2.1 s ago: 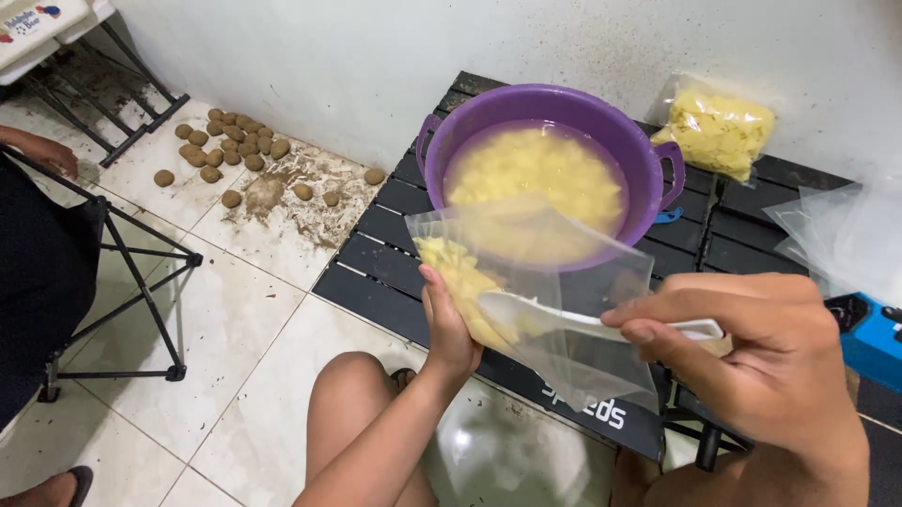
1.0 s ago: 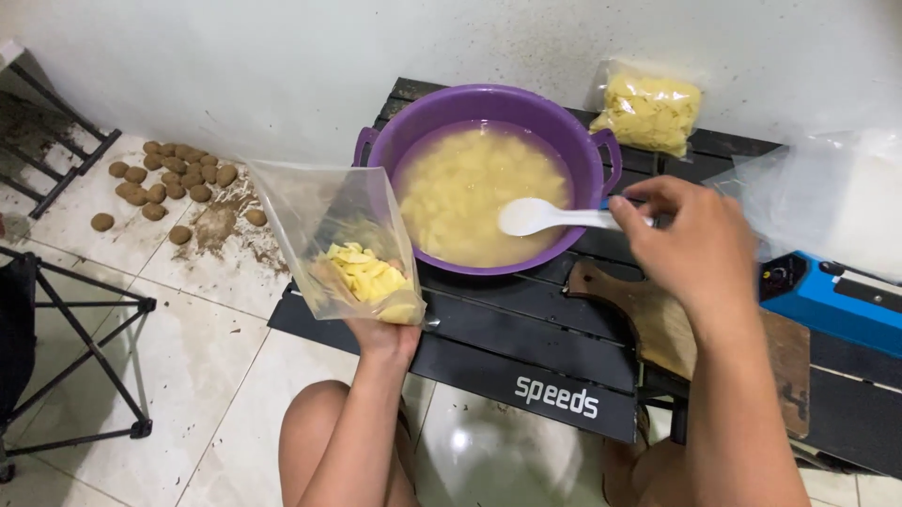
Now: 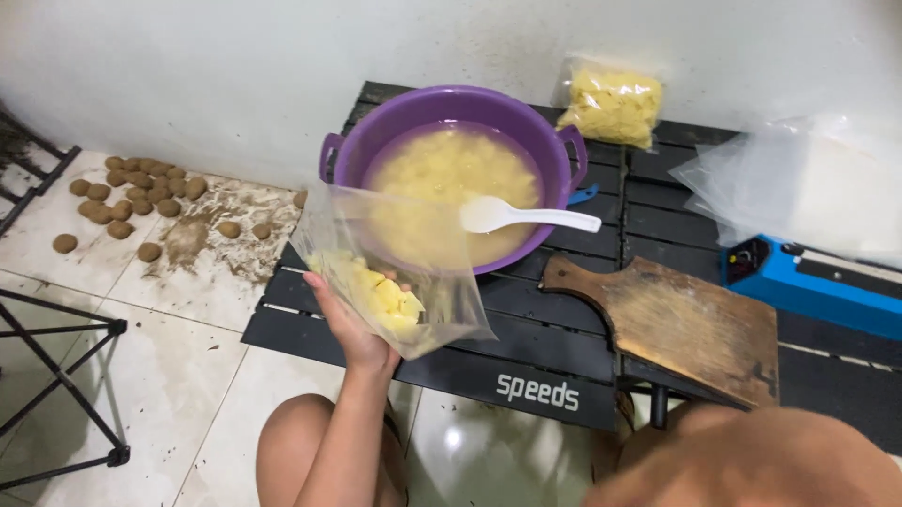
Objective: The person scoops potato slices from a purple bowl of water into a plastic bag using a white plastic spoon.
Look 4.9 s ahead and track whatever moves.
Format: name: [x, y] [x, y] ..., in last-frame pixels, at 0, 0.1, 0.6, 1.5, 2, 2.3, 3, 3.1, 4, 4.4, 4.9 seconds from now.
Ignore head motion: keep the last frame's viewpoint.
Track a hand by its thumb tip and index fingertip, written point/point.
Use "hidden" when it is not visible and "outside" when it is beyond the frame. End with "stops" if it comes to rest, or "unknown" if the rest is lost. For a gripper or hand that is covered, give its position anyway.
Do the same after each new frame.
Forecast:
clear plastic bag of potato slices: [388, 275] [396, 279] [367, 271] [371, 259] [363, 249] [356, 246] [368, 246] [374, 247] [383, 254] [365, 271] [392, 290]
white plastic spoon: [524, 215] [524, 215] [524, 215] [506, 171] [473, 153] [460, 146] [474, 212] [491, 214] [489, 230] [489, 227] [510, 210]
left hand: [295, 274]/[356, 255] [302, 276]/[363, 256] [303, 282]/[340, 255] [292, 279]/[339, 251] [287, 266]/[328, 240] [271, 263]/[326, 243] [288, 268]/[340, 248] [290, 271]/[339, 244] [307, 286]/[341, 248] [297, 291]/[337, 262] [313, 286]/[354, 256]
right hand: [758, 277]/[750, 253] [725, 265]/[719, 249] [551, 227]/[574, 208] [582, 189]/[579, 179] [527, 129]/[539, 142] [507, 161]/[509, 158] [559, 214]/[555, 199] [566, 217]/[567, 207] [565, 203]/[556, 217] [568, 195]/[557, 210] [601, 174]/[585, 196]

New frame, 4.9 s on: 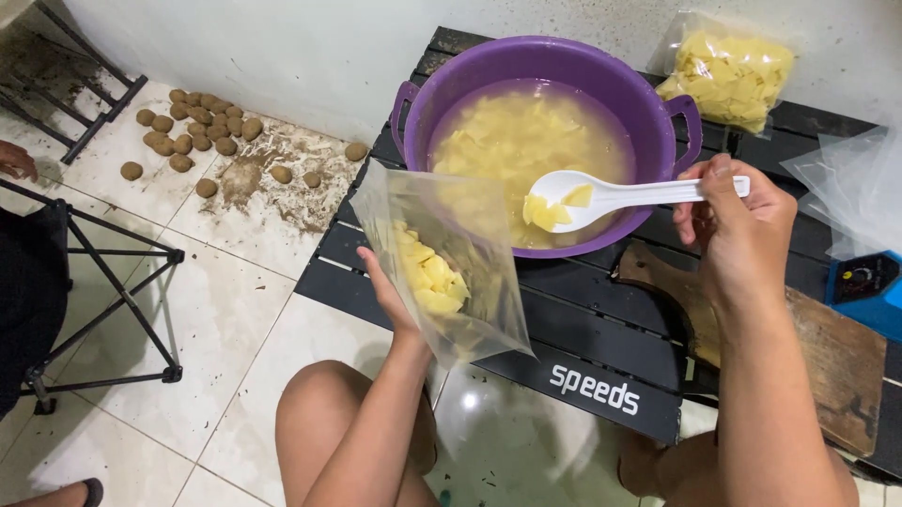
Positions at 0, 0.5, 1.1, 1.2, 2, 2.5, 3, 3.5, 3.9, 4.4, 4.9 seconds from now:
clear plastic bag of potato slices: [441, 265] [451, 265] [447, 267] [447, 267] [436, 260] [440, 257] [449, 261] [459, 245] stops
white plastic spoon: [629, 196] [626, 201] [598, 213] [587, 217] [594, 212] [596, 218] [607, 214] [638, 198] [647, 193] stops
right hand: [716, 157]/[687, 181] [702, 162]/[677, 185] [661, 181]/[640, 196] [644, 190]/[627, 202] [667, 177]/[640, 199] [669, 187]/[644, 205] [679, 179]/[655, 196] [727, 161]/[698, 178] [736, 157]/[703, 176] stops

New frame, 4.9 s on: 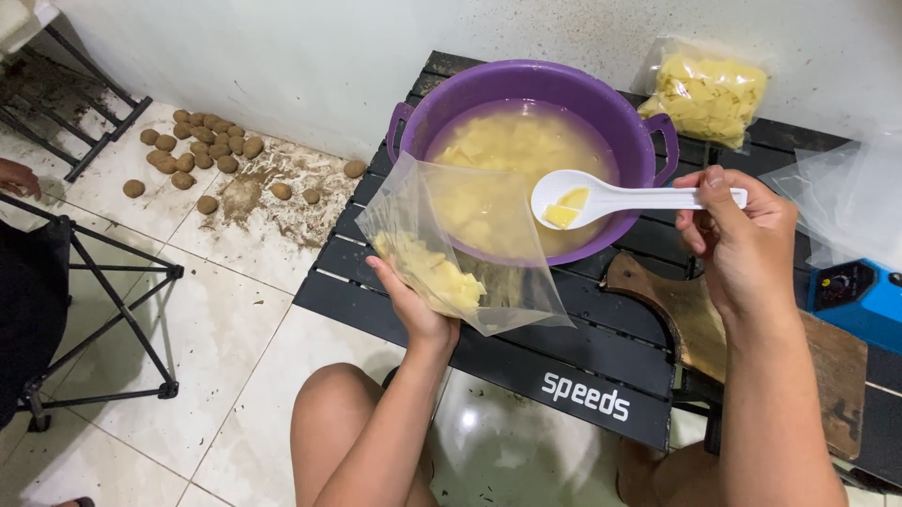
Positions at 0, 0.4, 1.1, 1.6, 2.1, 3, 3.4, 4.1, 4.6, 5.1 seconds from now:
clear plastic bag of potato slices: [454, 253] [453, 251] [454, 244] [472, 241] [531, 291] [629, 309] [629, 313] [426, 227] [368, 185] [368, 180]
white plastic spoon: [631, 199] [637, 196] [636, 206] [711, 185] [704, 262] [692, 294] [712, 300] [783, 155] [642, 151] [542, 148]
left hand: [369, 266]/[408, 226] [367, 267]/[407, 228] [364, 267]/[401, 228] [372, 268]/[407, 230] [404, 285]/[450, 249] [514, 310]/[551, 295] [506, 307]/[543, 293] [351, 260]/[387, 248] [312, 224]/[347, 201] [314, 222]/[345, 199]
right hand: [712, 168]/[685, 184] [715, 167]/[689, 181] [715, 169]/[686, 185] [828, 164]/[798, 175] [871, 219]/[815, 222] [776, 287]/[748, 272] [785, 305]/[756, 302] outside/[891, 169] [609, 140]/[608, 142] [566, 151]/[563, 135]

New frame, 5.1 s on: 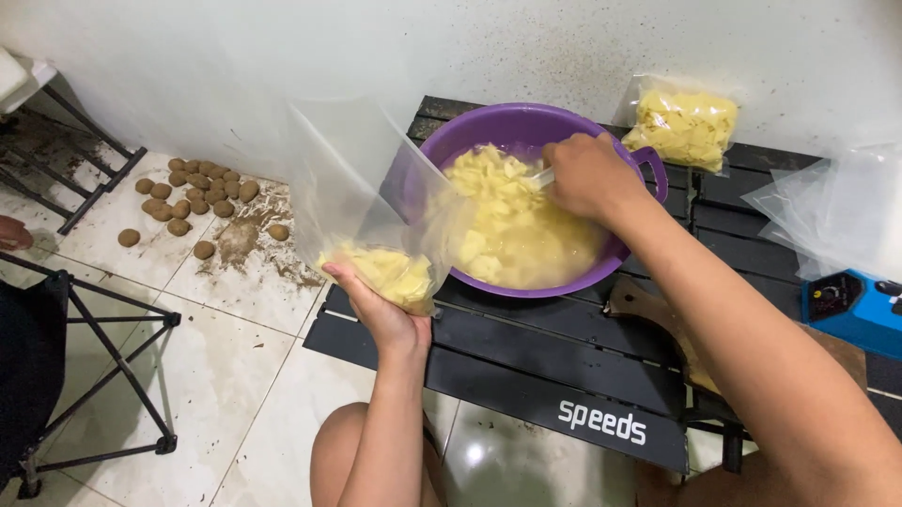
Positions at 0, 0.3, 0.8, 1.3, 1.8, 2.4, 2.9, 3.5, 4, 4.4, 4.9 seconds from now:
clear plastic bag of potato slices: [375, 218] [377, 219] [390, 222] [364, 228] [357, 216] [384, 222] [399, 233] [410, 235] stops
white plastic spoon: [540, 179] [545, 212] [569, 214] [627, 212] [658, 206] [592, 224] [624, 213] [620, 215] [606, 216] [561, 243] [576, 224]
left hand: [325, 262]/[352, 237] [325, 262]/[350, 238] [332, 266]/[358, 242] [340, 282]/[339, 239] [360, 259]/[391, 243] [354, 268]/[374, 237] [357, 283]/[386, 240] [355, 279]/[411, 255] [365, 281]/[387, 238] [354, 271]/[380, 240] [350, 272]/[378, 244]
right hand: [563, 181]/[559, 166] [573, 212]/[553, 201] [622, 203]/[600, 190] [658, 201]/[661, 181] [682, 188]/[671, 199] [610, 220]/[599, 232] [665, 195]/[648, 196] [663, 188]/[649, 194] [664, 189]/[645, 196] [600, 234]/[580, 238] [621, 206]/[603, 208]

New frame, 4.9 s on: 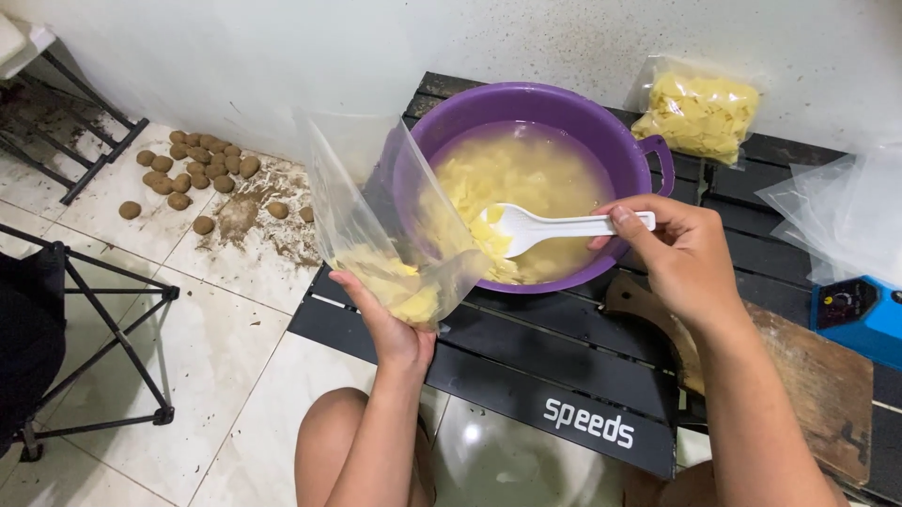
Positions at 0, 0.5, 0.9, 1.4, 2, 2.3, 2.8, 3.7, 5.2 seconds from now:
clear plastic bag of potato slices: [390, 232] [394, 230] [406, 230] [412, 230] [399, 229] [399, 226] [400, 226] [408, 229] [389, 229]
white plastic spoon: [561, 227] [592, 220] [582, 238] [553, 256] [565, 248] [568, 242] [584, 221] [588, 221] [535, 246]
left hand: [319, 272]/[358, 239] [333, 280]/[366, 234] [341, 279]/[375, 235] [343, 277]/[379, 233] [337, 277]/[375, 234] [338, 276]/[376, 233] [339, 275]/[377, 232] [345, 275]/[382, 233] [320, 256]/[361, 232]
right hand: [610, 208]/[590, 210] [656, 194]/[635, 198] [635, 212]/[617, 221] [599, 235]/[579, 239] [625, 222]/[602, 229] [628, 216]/[604, 222] [650, 196]/[625, 204] [651, 199]/[629, 204] [587, 233]/[564, 238]

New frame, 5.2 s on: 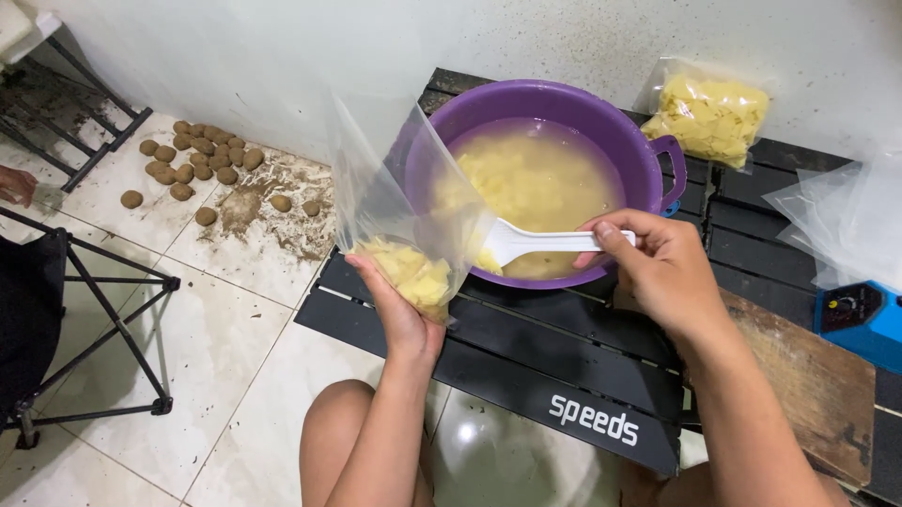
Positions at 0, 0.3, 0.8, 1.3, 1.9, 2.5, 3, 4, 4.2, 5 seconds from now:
clear plastic bag of potato slices: [403, 223] [404, 224] [396, 228] [431, 219] [488, 245] [520, 260] [522, 258] [530, 269] [530, 267] [510, 266]
white plastic spoon: [550, 242] [549, 242] [539, 232] [625, 191] [734, 167] [616, 257] [600, 285] [613, 301] [618, 292] [600, 305]
left hand: [337, 245]/[374, 225] [337, 244]/[381, 225] [343, 247]/[387, 223] [360, 264]/[404, 238] [400, 276]/[440, 271] [425, 290]/[472, 278] [443, 307]/[467, 275] [484, 312]/[477, 283] [483, 310]/[477, 282] [436, 315]/[451, 277]
right hand: [602, 230]/[579, 235] [610, 227]/[586, 231] [608, 233]/[587, 235] [721, 192]/[695, 188] [877, 164]/[835, 166] [718, 224]/[694, 224] [674, 269]/[666, 263] [686, 291]/[672, 280] [687, 284]/[671, 273] [680, 295]/[664, 283]

